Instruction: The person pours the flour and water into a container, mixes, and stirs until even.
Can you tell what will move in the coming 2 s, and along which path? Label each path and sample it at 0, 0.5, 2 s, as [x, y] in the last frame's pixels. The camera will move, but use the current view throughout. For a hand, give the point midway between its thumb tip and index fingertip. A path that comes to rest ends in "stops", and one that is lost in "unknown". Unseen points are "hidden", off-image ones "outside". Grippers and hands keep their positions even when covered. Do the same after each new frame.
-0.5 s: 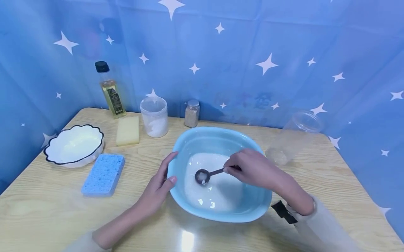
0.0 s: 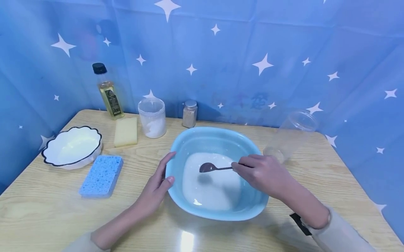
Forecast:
dark metal spoon: [217, 169] [227, 161] [288, 188]
right hand: [240, 169] [250, 164] [317, 199]

